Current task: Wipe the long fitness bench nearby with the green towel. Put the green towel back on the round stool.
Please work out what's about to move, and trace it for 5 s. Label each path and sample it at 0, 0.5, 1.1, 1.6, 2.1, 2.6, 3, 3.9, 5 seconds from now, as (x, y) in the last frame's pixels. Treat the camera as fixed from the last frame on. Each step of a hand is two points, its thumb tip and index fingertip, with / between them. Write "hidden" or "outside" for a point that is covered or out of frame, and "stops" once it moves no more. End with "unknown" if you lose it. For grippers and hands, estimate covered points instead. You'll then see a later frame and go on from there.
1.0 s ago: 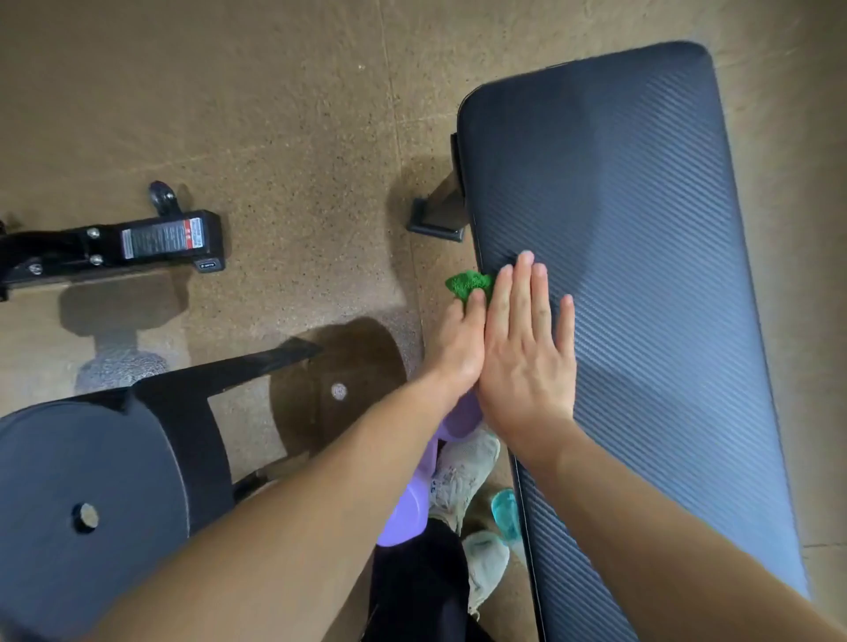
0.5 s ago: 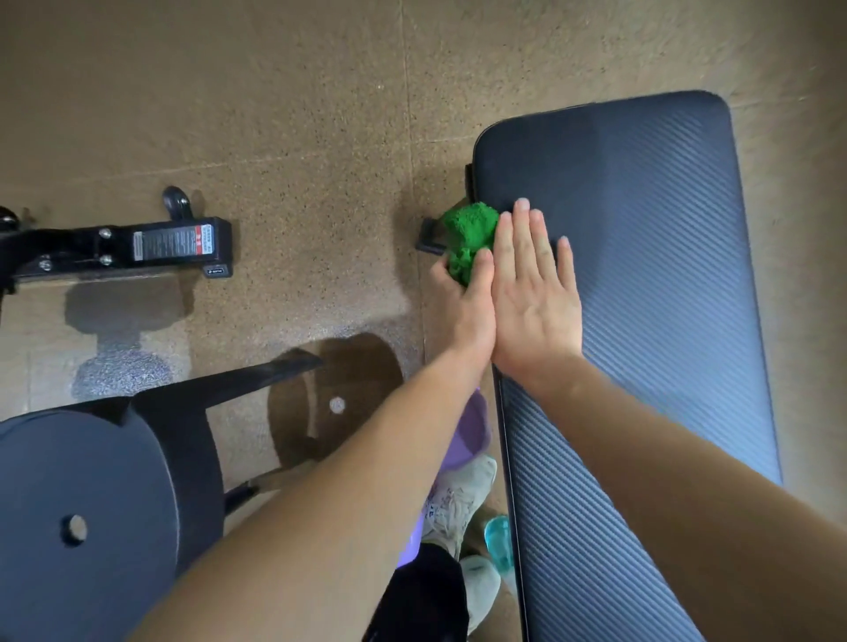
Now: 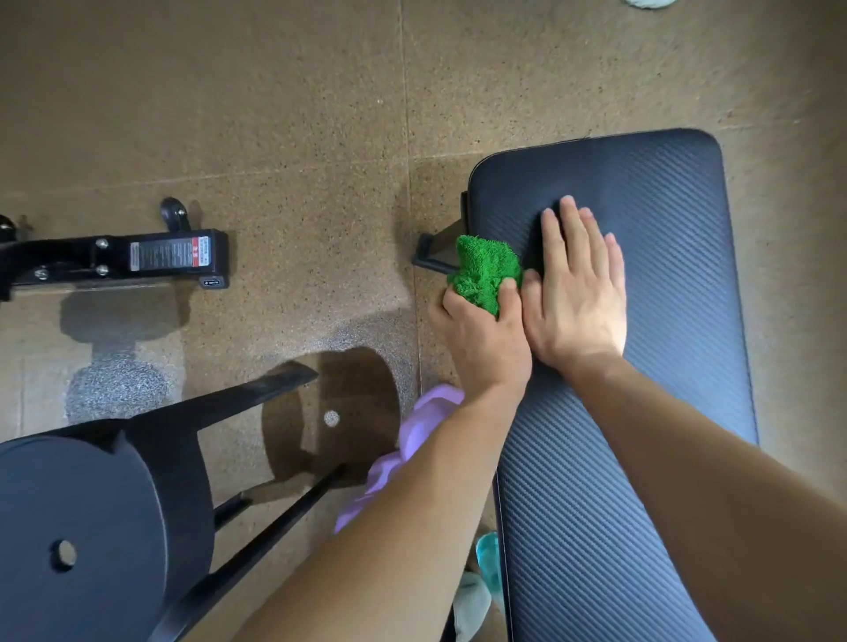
green towel: (484, 271) (492, 193) (672, 147) (515, 156) (486, 372) (623, 278) (585, 225) outside hidden
left hand: (508, 281)/(465, 290) (482, 175)/(445, 187) (696, 113)/(661, 130) (513, 137)/(500, 129) (471, 362)/(471, 372) (625, 343)/(622, 290) (578, 260)/(588, 208) outside unknown
right hand: (534, 273)/(557, 213) (525, 281)/(560, 215) (516, 287)/(553, 223) (518, 286)/(557, 215) (539, 276)/(565, 219) (696, 406)/(709, 383) (684, 425)/(691, 401) outside unknown

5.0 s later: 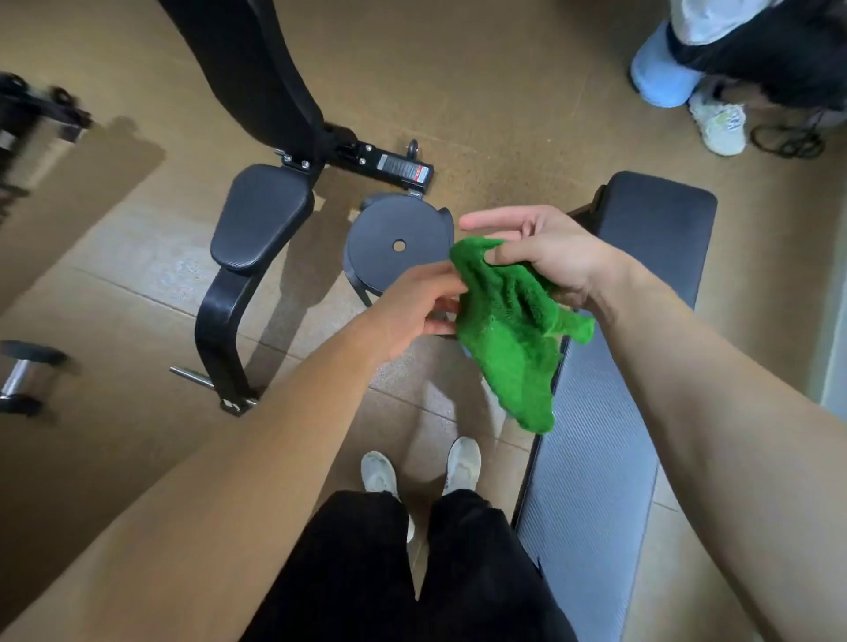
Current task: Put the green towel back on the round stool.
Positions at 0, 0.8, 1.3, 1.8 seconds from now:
green towel: (513, 331) (359, 171) (374, 220) (382, 232)
left hand: (472, 288)/(478, 288) (285, 149)/(301, 149) (328, 250)/(331, 250) (338, 208)/(336, 205)
right hand: (490, 266)/(458, 229) (420, 134)/(420, 123) (427, 269)/(424, 256) (427, 216)/(424, 209)

